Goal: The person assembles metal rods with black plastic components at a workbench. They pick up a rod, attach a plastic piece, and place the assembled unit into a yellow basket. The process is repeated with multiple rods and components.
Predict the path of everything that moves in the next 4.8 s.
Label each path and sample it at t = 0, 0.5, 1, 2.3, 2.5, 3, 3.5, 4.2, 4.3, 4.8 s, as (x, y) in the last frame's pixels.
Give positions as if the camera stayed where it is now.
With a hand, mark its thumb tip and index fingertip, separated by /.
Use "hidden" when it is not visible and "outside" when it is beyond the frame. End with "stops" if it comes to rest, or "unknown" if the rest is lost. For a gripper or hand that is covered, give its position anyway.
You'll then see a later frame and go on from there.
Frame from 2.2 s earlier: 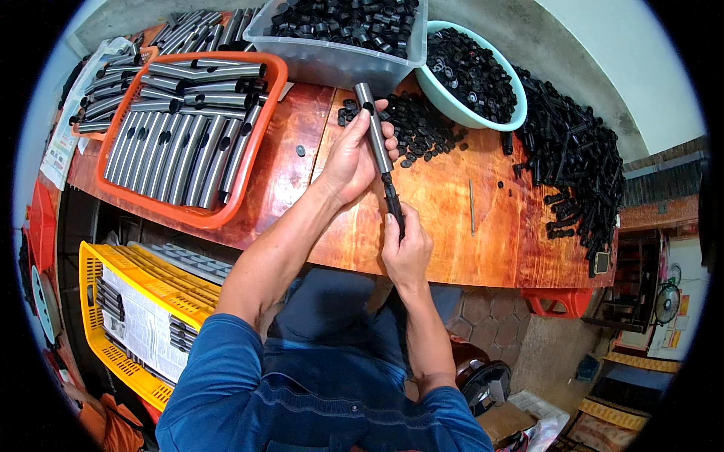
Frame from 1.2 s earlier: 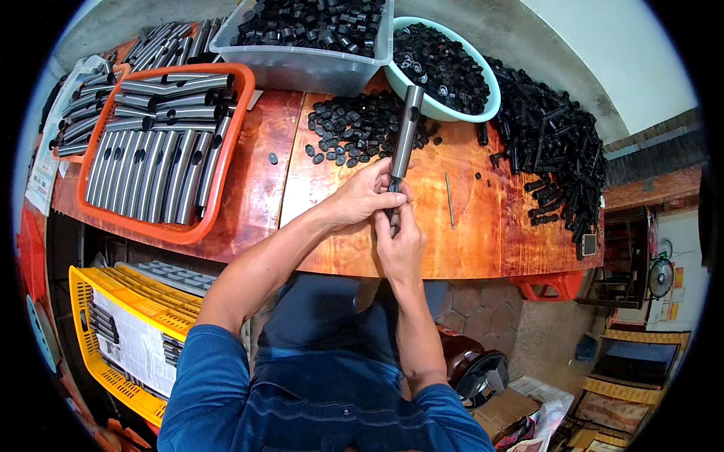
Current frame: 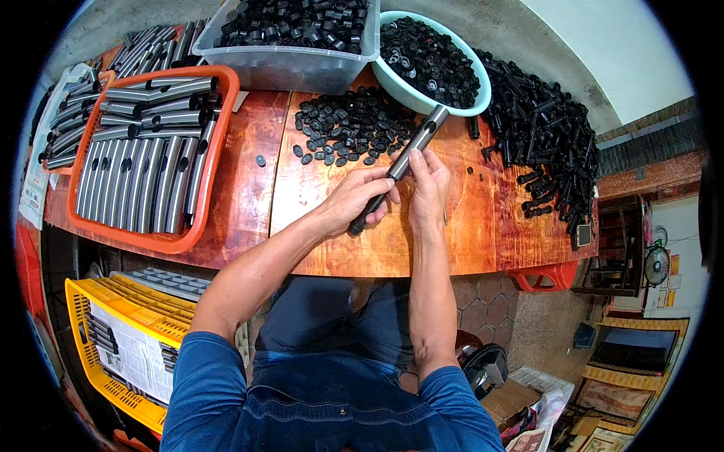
silver metal tube with oval hole: (417, 144) (412, 140) (349, 137) (353, 174) (354, 175) (357, 176) (356, 168) (350, 163) stops
long black plastic insert: (369, 208) (370, 210) (371, 207) (362, 228) (364, 226) (366, 226) (372, 217) (370, 207) stops
left hand: (391, 180)/(398, 188) (387, 176)/(395, 184) (335, 124)/(364, 129) (339, 132)/(361, 143) (347, 137)/(364, 144) (349, 138)/(365, 143) (345, 135)/(353, 132) (340, 134)/(345, 130) stops
right hand: (413, 150)/(406, 151) (406, 149)/(397, 149) (364, 221)/(368, 201) (408, 193)/(388, 168) (413, 186)/(384, 165) (415, 183)/(385, 167) (410, 175)/(382, 166) (366, 211)/(375, 200) (366, 209)/(376, 202) (365, 211)/(377, 206)

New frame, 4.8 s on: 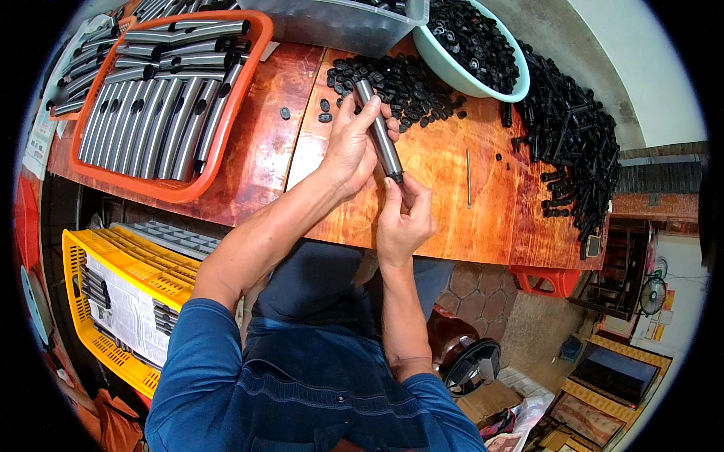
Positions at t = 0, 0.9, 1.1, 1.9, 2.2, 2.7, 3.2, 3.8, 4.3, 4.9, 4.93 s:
silver metal tube with oval hole: (379, 128) (377, 143) (376, 143) (376, 143) (386, 137) (411, 119) (408, 116) (404, 108) stops
long black plastic insert: (396, 179) (386, 194) (384, 194) hidden hidden hidden hidden hidden hidden hidden hidden
left hand: (375, 98)/(376, 93) (365, 92)/(381, 107) (363, 93)/(381, 111) (365, 88)/(406, 100) (368, 91)/(397, 94) (367, 87)/(388, 75) outside outside (328, 1)/outside outside outside
right hand: (389, 181)/(404, 177) (440, 160)/(421, 147) (446, 152)/(421, 138) (375, 154)/(381, 150) (377, 147)/(391, 138) (398, 129)/(419, 118) (399, 124)/(421, 114) stops

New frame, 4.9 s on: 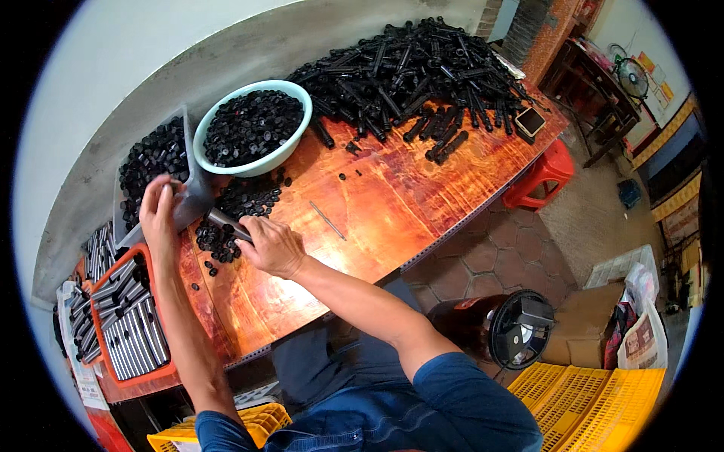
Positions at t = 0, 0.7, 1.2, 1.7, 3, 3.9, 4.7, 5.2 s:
silver metal tube with oval hole: (233, 227) (236, 235) (240, 246) (244, 243) (245, 247) (233, 245) (227, 242) (238, 239)
black plastic end cap: (176, 186) (208, 226) (212, 237) (213, 236) (215, 237) hidden hidden hidden
small black oval button: hidden hidden hidden hidden hidden (255, 240) (267, 240) (270, 238)
left hand: (167, 186)/(168, 175) (198, 226)/(208, 220) (205, 233)/(211, 218) (207, 233)/(219, 219) (210, 230)/(223, 218) (198, 225)/(223, 211) (201, 223)/(214, 212) (213, 217)/(230, 206)
right hand: (241, 241)/(247, 224) (248, 246)/(246, 228) (247, 255)/(245, 237) (252, 252)/(253, 236) (255, 255)/(258, 240) (260, 234)/(261, 231) (272, 240)/(272, 236) (275, 241)/(273, 228)

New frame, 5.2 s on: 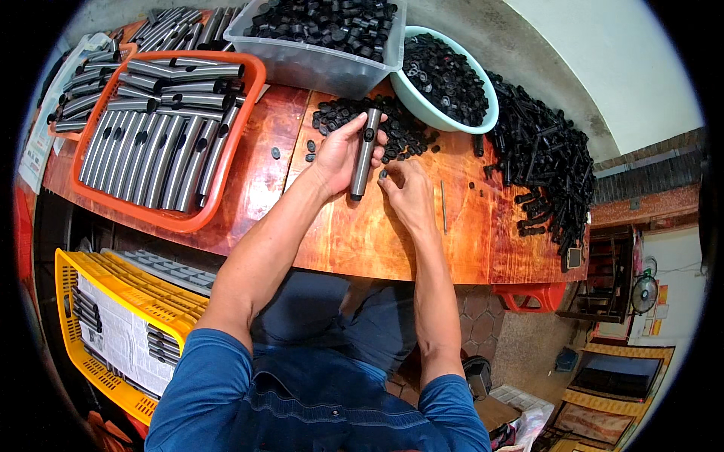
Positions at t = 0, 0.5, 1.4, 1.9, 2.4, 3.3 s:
silver metal tube with oval hole: (365, 153) (378, 171) (383, 175) (381, 177) (390, 189) (379, 213)
long black plastic insert: (355, 198) (359, 213) (360, 215) (360, 217) (355, 221) hidden
small black oval button: (382, 174) (392, 159) hidden hidden hidden hidden
left hand: (364, 113)/(385, 120) (384, 136)/(403, 139) (401, 153)/(408, 153) (395, 148)/(402, 153) (409, 184)/(416, 165) (376, 224)/(392, 205)
right hand: (385, 181)/(392, 169) (400, 169)/(407, 155) (396, 169)/(404, 164) (409, 170)/(412, 169) (434, 168)/(433, 161) (393, 218)/(396, 208)

